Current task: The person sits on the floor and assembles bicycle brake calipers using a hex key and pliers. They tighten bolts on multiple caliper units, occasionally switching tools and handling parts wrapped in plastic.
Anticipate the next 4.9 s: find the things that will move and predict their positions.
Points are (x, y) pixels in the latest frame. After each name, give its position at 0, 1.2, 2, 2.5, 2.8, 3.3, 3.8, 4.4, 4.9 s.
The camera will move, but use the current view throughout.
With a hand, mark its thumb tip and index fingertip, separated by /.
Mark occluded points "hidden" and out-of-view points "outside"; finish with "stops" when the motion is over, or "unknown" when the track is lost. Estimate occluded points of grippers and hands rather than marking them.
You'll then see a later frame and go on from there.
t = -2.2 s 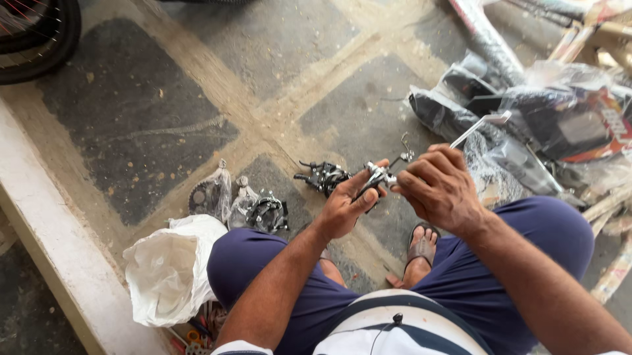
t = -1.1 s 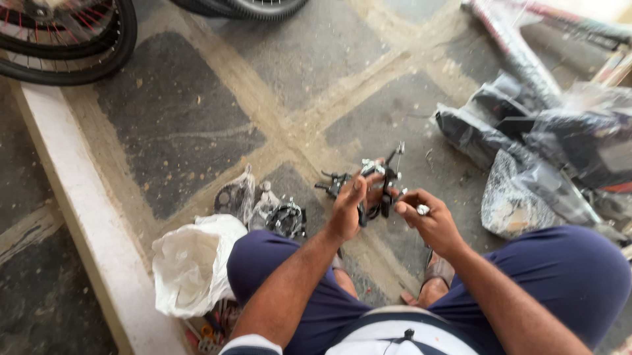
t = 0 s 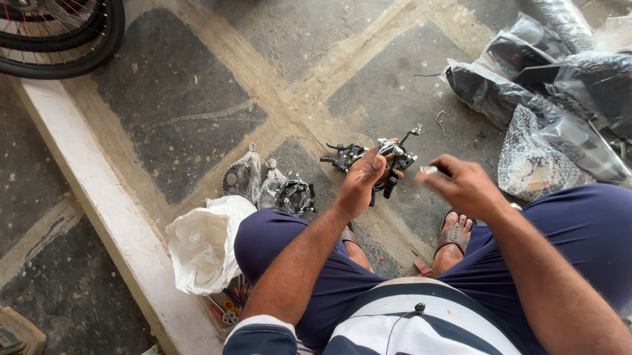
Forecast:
silver L-shaped socket wrench: (431, 172) (434, 176) (450, 177) (421, 181) (438, 182) (444, 172) (432, 172) (446, 221) (421, 199)
black and silver brake caliper: (393, 160) (382, 139) (418, 198) (387, 170) (389, 176) (392, 186) (385, 174) (375, 165) (375, 162)
left hand: (380, 157)/(396, 141) (346, 141)/(378, 121) (418, 209)/(418, 186) (402, 178)/(395, 154) (403, 183)/(396, 170) (389, 174)/(400, 168) (381, 154)/(385, 159) (369, 145)/(376, 146) (370, 143)/(376, 142)
right hand: (422, 178)/(430, 175) (414, 172)/(403, 171) (421, 190)/(422, 180) (396, 177)/(398, 163) (420, 188)/(389, 175) (405, 184)/(407, 176) (405, 166)/(425, 158) (440, 163)/(434, 183) (416, 191)/(411, 205)

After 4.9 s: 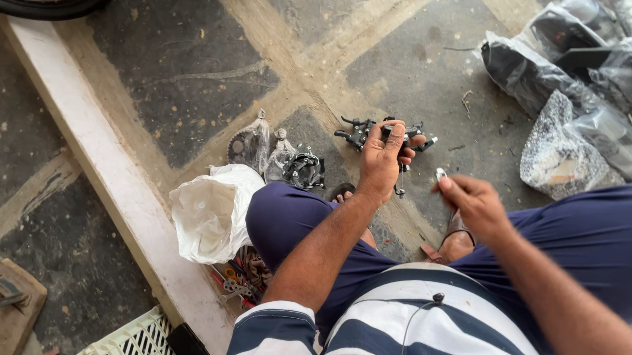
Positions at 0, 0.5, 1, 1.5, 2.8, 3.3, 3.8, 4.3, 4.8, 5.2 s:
silver L-shaped socket wrench: (447, 189) (483, 147) (506, 120) (501, 125) (510, 133) (510, 139) (517, 115) (513, 126) (463, 169) (468, 174)
black and silver brake caliper: (401, 148) (412, 151) (415, 150) (412, 146) (405, 144) (411, 149) (404, 137) (410, 143) (414, 140) (419, 161)
left hand: (399, 127)/(404, 125) (421, 142)/(421, 141) (431, 147)/(433, 147) (425, 143)/(426, 142) (428, 142)/(427, 139) (433, 149)/(430, 147) (422, 135)/(423, 130) (434, 143)/(433, 139) (424, 139)/(428, 137) (396, 124)/(418, 121)
right hand: (443, 181)/(435, 195) (427, 164)/(441, 162) (437, 166)/(456, 160) (431, 165)/(451, 165) (433, 163)/(452, 169) (435, 170)/(453, 172) (435, 154)/(454, 157) (443, 163)/(451, 162) (427, 161)/(424, 162) (442, 164)/(440, 147)

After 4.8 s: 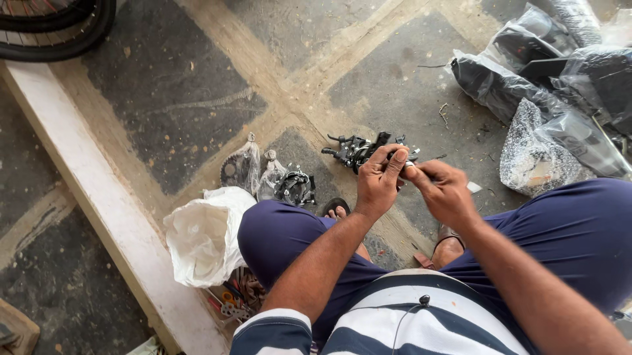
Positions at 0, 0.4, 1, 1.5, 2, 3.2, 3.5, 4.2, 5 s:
silver L-shaped socket wrench: (442, 179) (448, 184) (416, 196) (441, 185) (410, 178) (454, 167) (450, 167) (476, 136) (408, 191)
black and silver brake caliper: (395, 154) (402, 173) (399, 170) (398, 167) (393, 156) (408, 158) (408, 174) (396, 152) (386, 145)
left hand: (404, 153)/(408, 151) (377, 140)/(398, 137) (406, 153)/(410, 162) (408, 171)/(393, 166) (403, 165)/(395, 163) (417, 184)/(417, 147) (392, 143)/(418, 161) (391, 139)/(404, 141) (396, 143)/(398, 143)
right hand: (409, 173)/(407, 175) (423, 175)/(421, 160) (399, 200)/(395, 188) (410, 170)/(415, 168) (407, 169)/(411, 177) (418, 164)/(418, 143) (416, 175)/(408, 150) (410, 168)/(427, 165) (404, 172)/(409, 185)

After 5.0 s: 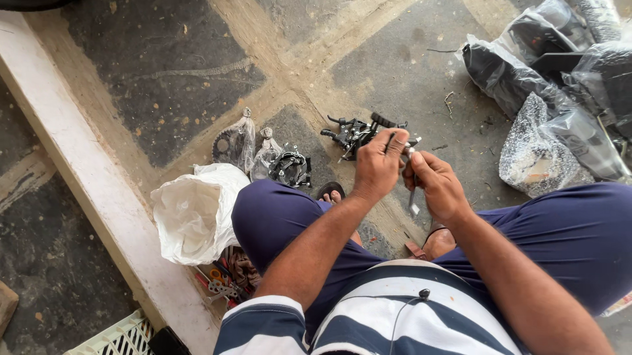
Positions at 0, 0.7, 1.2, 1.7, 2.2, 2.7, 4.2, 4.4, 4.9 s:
silver L-shaped socket wrench: (414, 185) (430, 171) (425, 187) (486, 126) (423, 174) (454, 154) (441, 149) (429, 161) (422, 174)
black and silver brake caliper: (395, 136) (392, 141) (392, 139) (394, 142) (397, 141) (418, 165) (252, 166) (265, 172) (297, 187)
left hand: (407, 135)/(407, 135) (408, 138)/(407, 140) (415, 142)/(414, 146) (417, 147)/(414, 153) (416, 147)/(412, 155) (444, 180)/(431, 169) (256, 168)/(246, 160) (263, 185)/(254, 171) (323, 113)/(319, 87)
right hand: (412, 165)/(415, 179) (416, 164)/(420, 175) (418, 164)/(414, 173) (419, 170)/(435, 167) (412, 170)/(410, 174) (428, 148)/(425, 149) (418, 147)/(429, 140) (410, 163)/(423, 157) (408, 179)/(421, 173)

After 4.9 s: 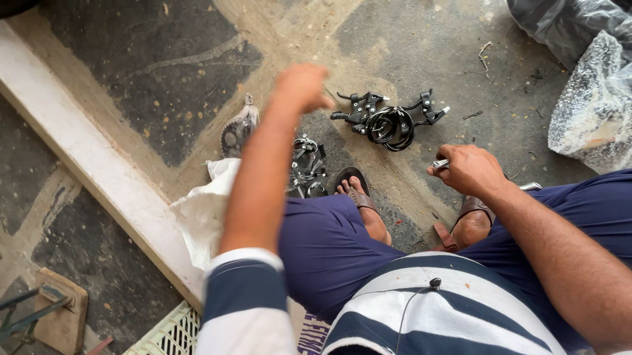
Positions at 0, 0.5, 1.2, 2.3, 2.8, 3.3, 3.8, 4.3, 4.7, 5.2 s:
silver L-shaped socket wrench: (444, 166) (435, 170) (464, 184) (476, 162) (455, 169) (461, 157) (527, 122) (433, 194) (527, 127) (433, 195)
black and silver brake caliper: (380, 120) (368, 125) (415, 126) (424, 133) (423, 154) (420, 153) (428, 153) (427, 149) (428, 147) (429, 153)
black brake lever: (357, 111) (356, 108) hidden (342, 192) stops
left hand: (331, 106)/(324, 77) (358, 131)/(350, 127) (399, 140)/(390, 129) (406, 137)/(409, 145) (404, 161)/(431, 134) (412, 149)/(428, 148) (427, 159)/(428, 162) (421, 166)/(429, 128) (425, 160)/(435, 133) (418, 168)/(435, 135)
right hand: (428, 173)/(444, 163) (421, 174)/(433, 162) (454, 134)/(432, 141) (446, 158)/(442, 148) (431, 172)/(427, 162) (449, 158)/(462, 159) (444, 168)/(450, 158) (454, 162)/(441, 172) (441, 164)/(451, 155) (449, 161)/(435, 172)

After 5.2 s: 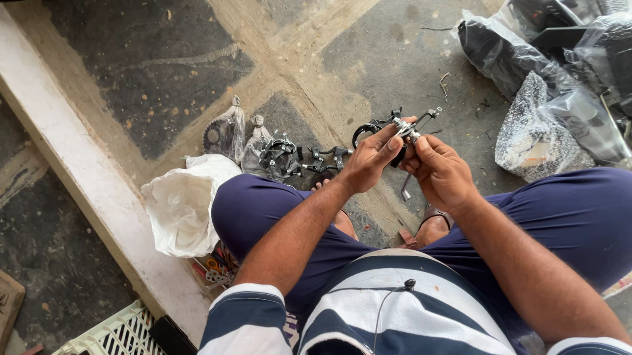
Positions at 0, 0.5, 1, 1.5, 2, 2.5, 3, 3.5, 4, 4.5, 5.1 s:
silver L-shaped socket wrench: (409, 173) (488, 111) (466, 146) (454, 163) (474, 171) (413, 158) (453, 153) (444, 162) (442, 161) (421, 151) (487, 123)
black and silver brake caliper: (406, 133) (408, 136) (389, 124) (394, 164) (396, 144) (384, 131) (403, 150) (401, 137) (401, 156) (388, 128) (383, 123)
left hand: (397, 139)/(411, 118) (404, 145)/(412, 125) (368, 117)/(408, 122) (392, 127)/(395, 99) (400, 166)/(396, 122) (400, 158)/(396, 113) (389, 175)/(408, 138) (402, 174)/(406, 118) (398, 127)/(417, 140) (389, 115)/(400, 121) (405, 125)/(406, 129)
right hand: (423, 141)/(410, 152) (417, 148)/(426, 140) (419, 151)/(434, 144) (418, 172)/(412, 157) (420, 151)/(437, 151) (405, 146)/(404, 155) (408, 165)/(420, 153) (419, 160)/(405, 139) (414, 149)/(414, 133) (417, 149)/(431, 149) (402, 150)/(414, 141)

